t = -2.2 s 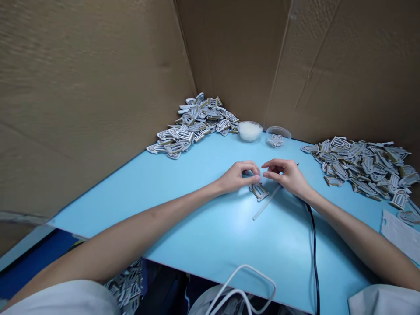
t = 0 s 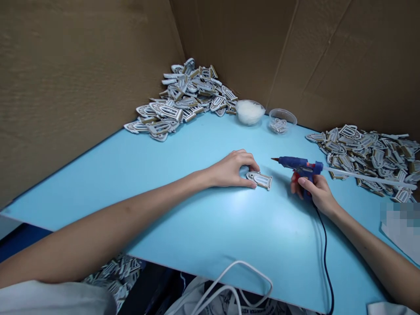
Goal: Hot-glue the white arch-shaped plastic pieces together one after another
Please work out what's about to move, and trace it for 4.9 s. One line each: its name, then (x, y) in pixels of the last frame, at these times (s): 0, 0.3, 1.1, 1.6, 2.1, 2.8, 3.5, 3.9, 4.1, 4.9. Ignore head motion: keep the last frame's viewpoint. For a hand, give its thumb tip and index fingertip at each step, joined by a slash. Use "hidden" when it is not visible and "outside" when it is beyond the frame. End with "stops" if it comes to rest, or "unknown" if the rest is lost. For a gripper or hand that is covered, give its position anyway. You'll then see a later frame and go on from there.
blue hot glue gun: (301, 166) (287, 181) (281, 180) (282, 180) (282, 181) (282, 181) (313, 169) (311, 177) (311, 181) (285, 188)
white arch-shaped piece: (260, 180) (258, 183) (258, 184) (258, 184) (258, 185) (257, 185) (259, 187) (255, 198) (255, 199) (263, 189)
left hand: (257, 187)/(257, 175) (257, 191)/(257, 179) (258, 192)/(259, 180) (258, 192)/(258, 180) (257, 192)/(259, 179) (257, 192)/(259, 180) (248, 193)/(264, 186) (247, 193)/(265, 188) (249, 193)/(265, 189) (255, 194)/(256, 182)
right hand: (298, 174)/(291, 182) (286, 189)/(285, 197) (282, 190)/(289, 201) (281, 189)/(288, 200) (282, 189)/(288, 199) (282, 189)/(289, 200) (307, 176)/(298, 181) (306, 186)/(296, 187) (307, 191)/(296, 191) (283, 195)/(286, 204)

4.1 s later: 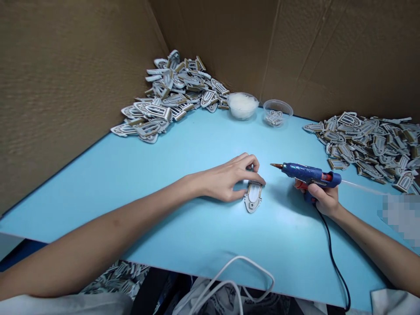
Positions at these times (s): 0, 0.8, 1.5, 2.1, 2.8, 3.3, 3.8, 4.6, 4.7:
blue hot glue gun: (310, 175) (284, 183) (284, 183) (284, 183) (289, 167) (286, 165) stops
white arch-shaped piece: (253, 196) (261, 185) (261, 185) (261, 185) (264, 185) (273, 191) (274, 193) (273, 197) (273, 197)
left hand: (247, 190)/(263, 185) (253, 190)/(254, 178) (254, 193)/(254, 178) (253, 193)/(253, 179) (254, 192)/(258, 180) (264, 199)/(268, 186) (270, 209)/(272, 189) (274, 216)/(270, 193) (273, 216)/(271, 194)
right hand: (306, 185)/(295, 185) (282, 190)/(285, 198) (281, 190)/(294, 200) (281, 189)/(294, 199) (295, 178)/(295, 168) (279, 203)/(280, 190) (282, 205)/(278, 190) stops

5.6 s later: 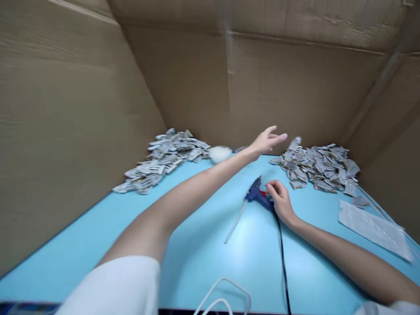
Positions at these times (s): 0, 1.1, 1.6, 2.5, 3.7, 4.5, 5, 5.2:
blue hot glue gun: (257, 193) (257, 193) (257, 193) (257, 193) (257, 193) (262, 179) (256, 200) (256, 200)
white arch-shaped piece: hidden hidden (147, 181) (221, 209) (224, 213) (234, 206) (231, 208) (231, 208)
left hand: (281, 138)/(276, 133) (157, 171)/(167, 169) (145, 172)/(151, 168) (222, 218)/(229, 194) (218, 217)/(231, 200) (233, 214)/(231, 204) (226, 212)/(231, 204) (224, 211)/(231, 203)
right hand: (266, 183)/(265, 189) (215, 152)/(212, 155) (215, 147)/(212, 148) (232, 201)/(229, 204) (234, 202)/(232, 200) (257, 185)/(259, 192) (249, 202)/(255, 213) (249, 203)/(256, 213)

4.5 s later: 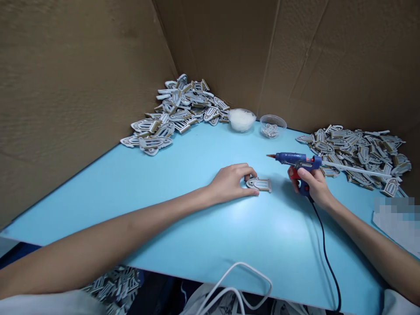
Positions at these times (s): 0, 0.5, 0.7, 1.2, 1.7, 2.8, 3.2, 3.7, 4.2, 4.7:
blue hot glue gun: (299, 162) (283, 182) (282, 182) (280, 180) (281, 181) (280, 181) (280, 180) (290, 175) (280, 184) (279, 184)
left hand: (257, 194)/(254, 182) (250, 190)/(255, 182) (248, 189)/(255, 181) (251, 188)/(256, 182) (252, 187)/(256, 182) (252, 187)/(256, 182) (251, 188)/(255, 182) (246, 188)/(257, 184) stops
right hand: (297, 169)/(293, 177) (281, 187)/(282, 198) (280, 188)/(283, 197) (278, 185)/(285, 197) (277, 186)/(287, 197) (277, 186)/(287, 197) (279, 186)/(281, 195) (288, 181)/(286, 191) (277, 191)/(285, 199) (277, 190)/(288, 198)

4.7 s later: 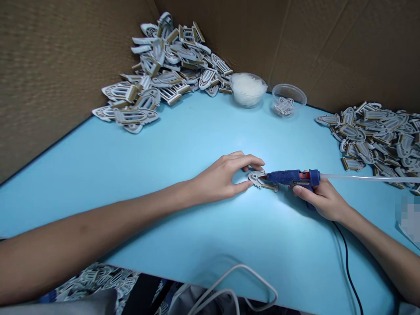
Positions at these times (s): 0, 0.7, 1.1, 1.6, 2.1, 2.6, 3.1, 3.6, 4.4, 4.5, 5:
blue hot glue gun: (293, 179) (294, 178) (300, 176) (321, 165) (318, 169) (293, 182) (292, 182) (292, 182) (292, 181) (291, 181) (315, 174)
right hand: (291, 186)/(301, 196) (290, 187)/(301, 196) (300, 182)/(295, 188) (318, 173)/(305, 179) (314, 179)/(302, 186) (288, 189)/(291, 198) (289, 189)/(303, 201) (288, 189)/(300, 201) (288, 189)/(294, 199) (288, 189)/(291, 198) (312, 185)/(298, 186)

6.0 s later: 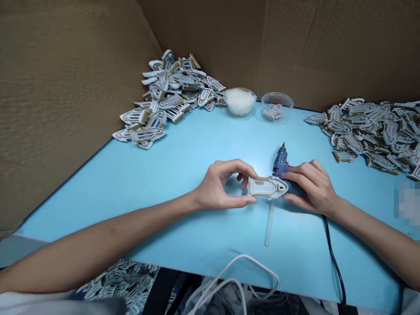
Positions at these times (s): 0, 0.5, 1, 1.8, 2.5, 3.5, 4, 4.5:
white arch-shaped piece: (267, 187) (271, 193) (306, 130) hidden hidden hidden hidden hidden
white arch-shaped piece: hidden hidden hidden hidden (216, 127) (247, 187) stops
left hand: (259, 200)/(255, 181) (262, 208)/(263, 187) (311, 129)/(297, 132) (172, 108)/(179, 107) (219, 135)/(219, 122) (244, 193)/(256, 169) (244, 191)/(256, 168) (241, 191)/(259, 172)
right hand: (282, 197)/(281, 182) (281, 203)/(279, 192) (312, 151)/(298, 164) (279, 147)/(277, 149) (243, 90)/(240, 97) (253, 185)/(245, 188) (250, 185)/(246, 188) (274, 179)/(278, 166)

